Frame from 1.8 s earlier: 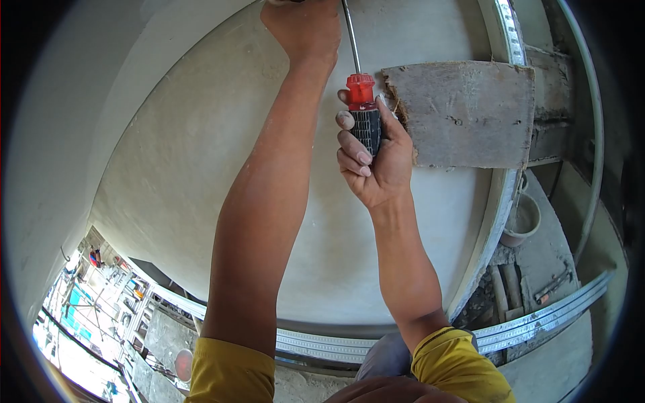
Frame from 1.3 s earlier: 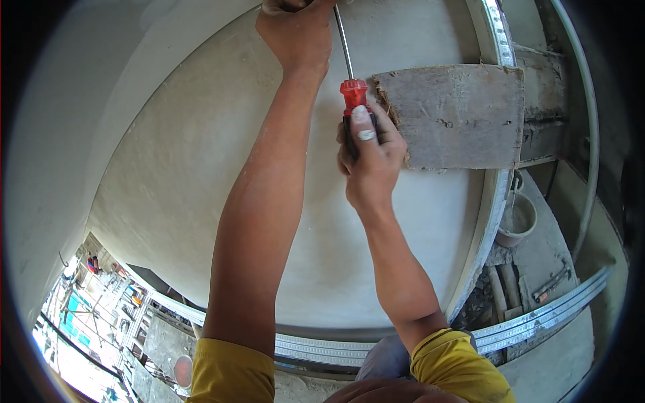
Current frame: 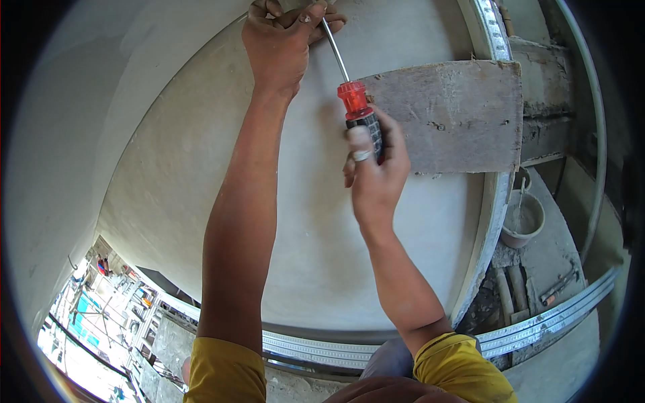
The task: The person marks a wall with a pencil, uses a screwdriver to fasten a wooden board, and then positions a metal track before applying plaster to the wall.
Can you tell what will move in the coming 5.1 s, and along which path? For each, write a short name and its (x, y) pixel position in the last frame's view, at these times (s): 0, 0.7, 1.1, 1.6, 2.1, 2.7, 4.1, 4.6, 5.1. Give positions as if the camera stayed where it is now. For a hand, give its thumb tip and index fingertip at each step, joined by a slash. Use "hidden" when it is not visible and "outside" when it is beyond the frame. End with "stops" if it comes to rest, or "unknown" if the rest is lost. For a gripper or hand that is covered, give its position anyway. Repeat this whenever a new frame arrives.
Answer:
red and black screwdriver: (353, 99) (356, 96) (347, 99) (336, 99) (348, 95) (352, 94) (363, 136) (493, 341) (509, 390)
left hand: (321, 4)/(279, 9) outside/(286, 10) outside/(285, 8) (313, 1)/(278, 23) (315, 2)/(281, 21) (316, 1)/(281, 21) outside unknown
right hand: (360, 123)/(361, 110) (363, 117)/(373, 100) (369, 120)/(349, 119) (356, 113)/(312, 112) (364, 112)/(342, 114) (355, 112)/(358, 103) (385, 165)/(363, 162) unknown

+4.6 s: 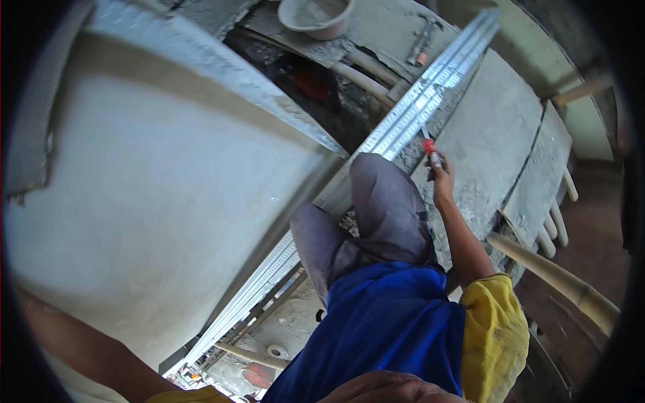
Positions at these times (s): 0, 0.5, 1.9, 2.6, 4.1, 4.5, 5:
red and black screwdriver: (375, 161) (456, 165) (446, 176) (446, 176) hidden hidden hidden
bundle of long silver metal tracks: (286, 252) (286, 252) (273, 267) (293, 246) (282, 261) (283, 257) (293, 258)
thin wooden stick: hidden hidden hidden hidden hidden (334, 244) (257, 259)

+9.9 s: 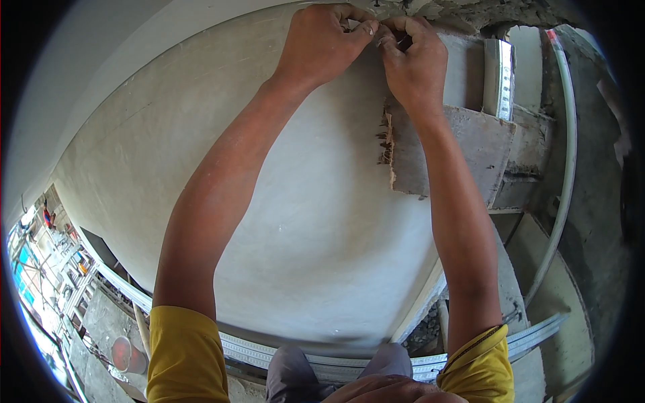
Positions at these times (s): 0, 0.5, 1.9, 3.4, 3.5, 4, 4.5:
left hand: (374, 25)/(362, 22) (371, 28)/(364, 22) (353, 6)/(350, 4) (345, 5)/outside (345, 4)/outside (344, 7)/(338, 4) outside
right hand: (382, 34)/(383, 27) (379, 37)/(385, 29) (391, 22)/(394, 12) (387, 26)/(394, 10) (389, 26)/(395, 11) (384, 26)/(399, 12) (417, 216)/(424, 215)

